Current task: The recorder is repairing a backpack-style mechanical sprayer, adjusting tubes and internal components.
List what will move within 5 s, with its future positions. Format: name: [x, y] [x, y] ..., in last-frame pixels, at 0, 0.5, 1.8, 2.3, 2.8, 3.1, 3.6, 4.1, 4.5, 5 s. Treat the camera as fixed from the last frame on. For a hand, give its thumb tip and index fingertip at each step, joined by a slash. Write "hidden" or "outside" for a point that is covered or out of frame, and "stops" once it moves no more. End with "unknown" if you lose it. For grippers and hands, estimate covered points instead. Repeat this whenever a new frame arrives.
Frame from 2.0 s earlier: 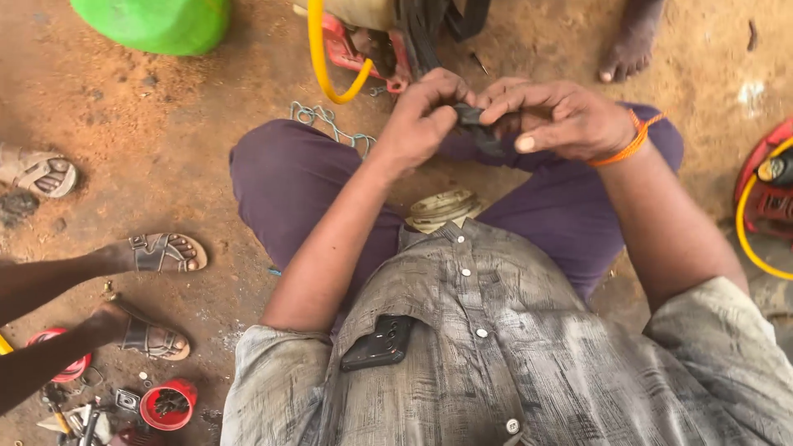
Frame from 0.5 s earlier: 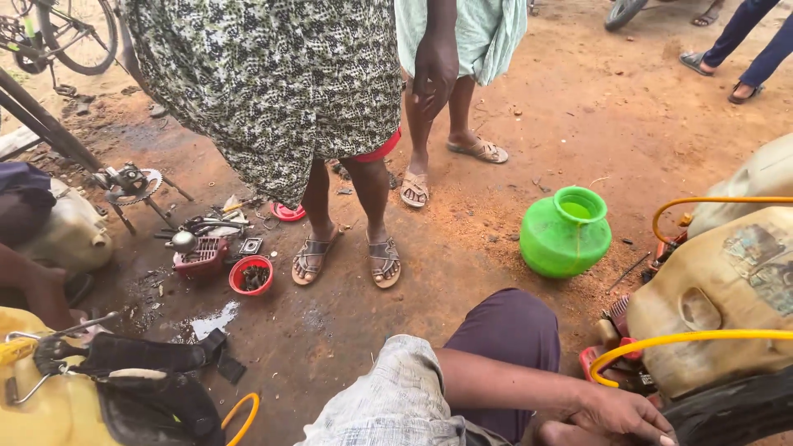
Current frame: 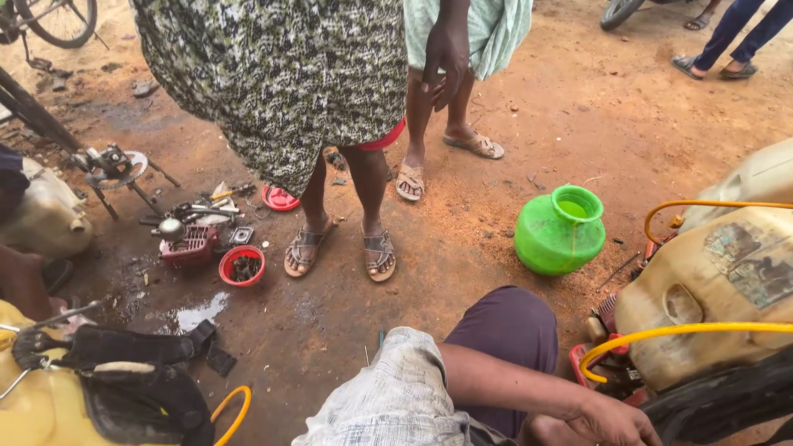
left hand: [586, 398]/[628, 385] [697, 444]/outside outside outside outside outside outside outside outside outside

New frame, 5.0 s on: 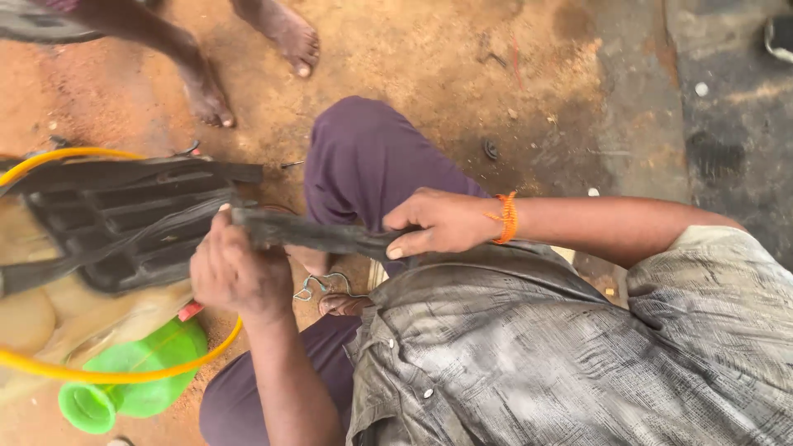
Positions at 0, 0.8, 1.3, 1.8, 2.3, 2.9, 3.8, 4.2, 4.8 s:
black shoulder strap: [242, 219] [366, 208] [366, 130] [342, 166] [254, 227] [264, 223] [283, 195] stops
metal wire strap buckle: hidden hidden hidden hidden outside [225, 60] [271, 199] [286, 243] [271, 258]
left hand: [273, 222]/[246, 222] [295, 244]/[267, 241] [35, 212]/[48, 201] [155, 209]/[172, 193] [186, 239]/[201, 234] [265, 230]/[250, 229] [247, 283]/[233, 268] [290, 249]/[290, 237] [267, 254]/[269, 252]
right hand: [394, 256]/[404, 252] [499, 159]/[489, 159] unknown

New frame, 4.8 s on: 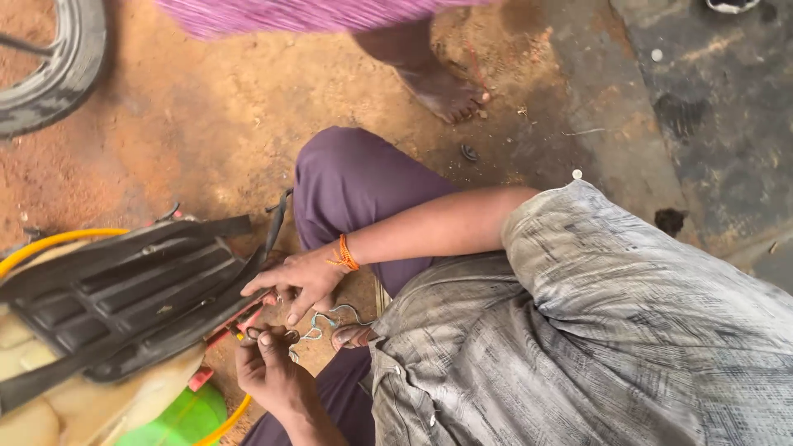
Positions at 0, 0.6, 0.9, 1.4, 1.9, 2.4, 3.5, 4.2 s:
metal wire strap buckle: [270, 333] [290, 319] [289, 341] [277, 353] [264, 350] [267, 336] [256, 344] [264, 331]
left hand: [264, 334]/[265, 330] [298, 330]/[286, 311] [288, 340]/[282, 324] [270, 354]/[271, 352] [270, 363]/[238, 363] [292, 342]/[269, 339] [282, 348]/[256, 344] [277, 342]/[269, 333]
right hand: [300, 326]/[242, 295] [294, 315]/[267, 314] [284, 319]/[280, 318] [278, 327]/[273, 323] [283, 338]/[261, 326] [278, 345]/[256, 335] [265, 351]/[252, 355] [278, 335]/[254, 326]

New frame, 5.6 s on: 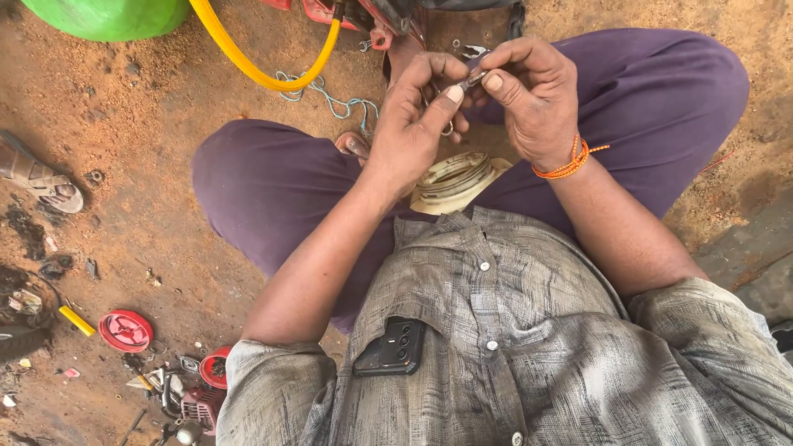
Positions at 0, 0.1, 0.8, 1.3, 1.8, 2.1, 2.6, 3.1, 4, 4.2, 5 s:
black shoulder strap: [471, 5] [471, 5] [471, 5] [471, 5] [471, 5] [471, 5] [471, 5] [471, 5] [471, 5] [471, 5] [488, 7]
metal wire strap buckle: [468, 84] [467, 82] [459, 86] [468, 98] [472, 100] [459, 93] [464, 81] [440, 71] [354, 55] [378, 96] hidden
left hand: [460, 92]/[462, 74] [460, 95]/[461, 73] [464, 94]/[456, 73] [477, 105]/[464, 87] [484, 109]/[472, 94] [478, 102]/[448, 73] [464, 92]/[455, 73] [455, 80]/[449, 65] [343, 53]/[336, 27] [353, 86]/[342, 66] outside
right hand: [490, 77]/[488, 64] [491, 76]/[491, 64] [486, 90]/[489, 67] [499, 96]/[494, 73] [501, 91]/[493, 75] [492, 74]/[485, 55] [484, 77]/[486, 61] [523, 63]/[530, 14] outside outside [468, 48]/[479, 46]

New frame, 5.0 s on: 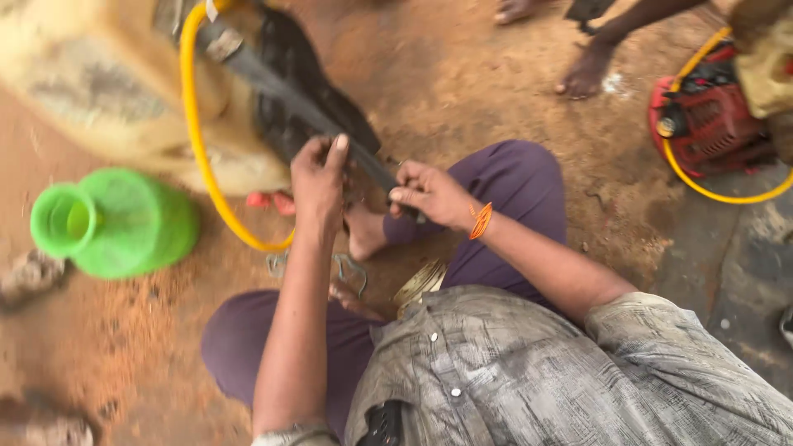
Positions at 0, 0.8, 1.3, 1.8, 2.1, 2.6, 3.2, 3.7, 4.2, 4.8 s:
black shoulder strap: [369, 164] [350, 184] [371, 189] [370, 205] [365, 210] [361, 217] [395, 221] [438, 188] [450, 224] [445, 208]
metal wire strap buckle: hidden hidden hidden hidden [595, 57] [571, 21] [539, 67] [563, 261] [570, 247] hidden
left hand: [340, 140]/[344, 148] [357, 176]/[354, 190] [393, 207]/[392, 214] [415, 240]/[403, 247] [409, 241]/[400, 239] [400, 259]/[396, 244] [473, 271]/[475, 255] [510, 258]/[508, 236] [534, 267]/[544, 246] [564, 268]/[561, 267]
right hand: [396, 195]/[403, 192] [582, 40]/[582, 30] unknown

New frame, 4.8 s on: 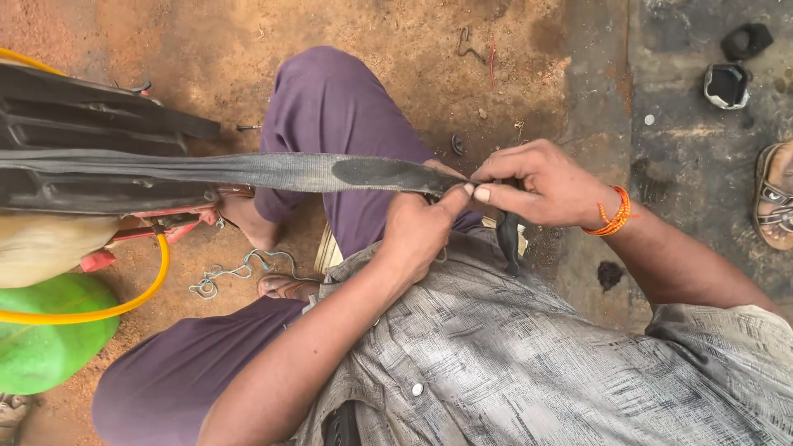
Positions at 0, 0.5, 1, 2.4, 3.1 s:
black shoulder strap: [335, 172] [299, 182] [314, 204] stops
left hand: [466, 186]/[464, 185] [453, 196]/[446, 190] [475, 243]/[456, 221] [469, 220]/[449, 222] [471, 225]/[459, 224]
right hand: [484, 200]/[477, 186] [515, 218]/[509, 216] [508, 186]/[516, 191] [497, 211]/[486, 187] [500, 210]/[491, 186]

